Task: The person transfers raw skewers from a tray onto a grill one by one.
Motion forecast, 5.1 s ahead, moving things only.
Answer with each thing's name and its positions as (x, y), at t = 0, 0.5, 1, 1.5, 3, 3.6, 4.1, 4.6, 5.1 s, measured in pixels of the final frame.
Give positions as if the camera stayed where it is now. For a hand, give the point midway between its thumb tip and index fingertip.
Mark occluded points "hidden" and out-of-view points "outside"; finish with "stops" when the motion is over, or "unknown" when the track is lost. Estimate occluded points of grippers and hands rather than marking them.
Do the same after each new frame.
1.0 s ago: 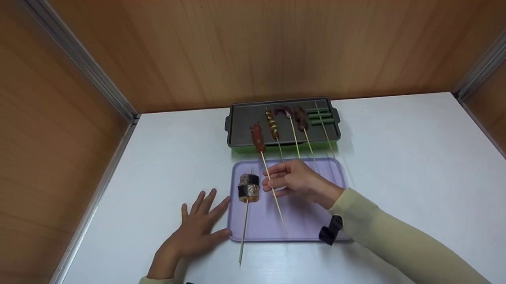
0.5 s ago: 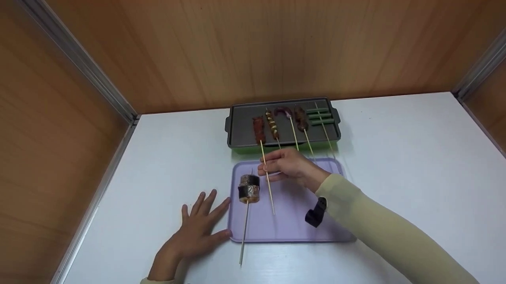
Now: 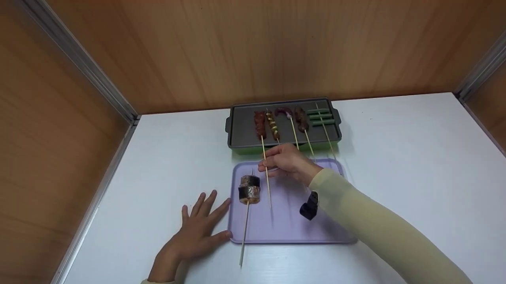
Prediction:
right hand: (259, 159) (258, 160) (259, 161) (267, 166) (247, 227) (240, 231) (242, 227) (249, 226) (255, 230)

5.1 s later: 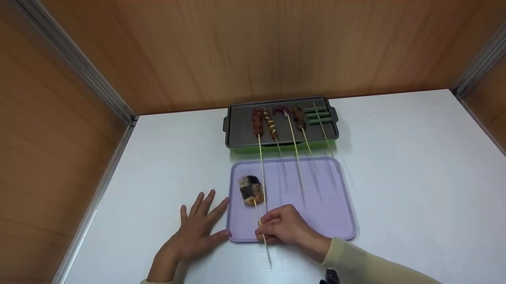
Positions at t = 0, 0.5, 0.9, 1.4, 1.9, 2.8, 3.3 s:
black and silver fish chunk skewer: (251, 190) (230, 205) (224, 184) (236, 144) (241, 130) (240, 126) (240, 125)
right hand: (253, 229) (242, 250) (237, 226) (239, 178) (238, 156) (233, 154) (234, 156)

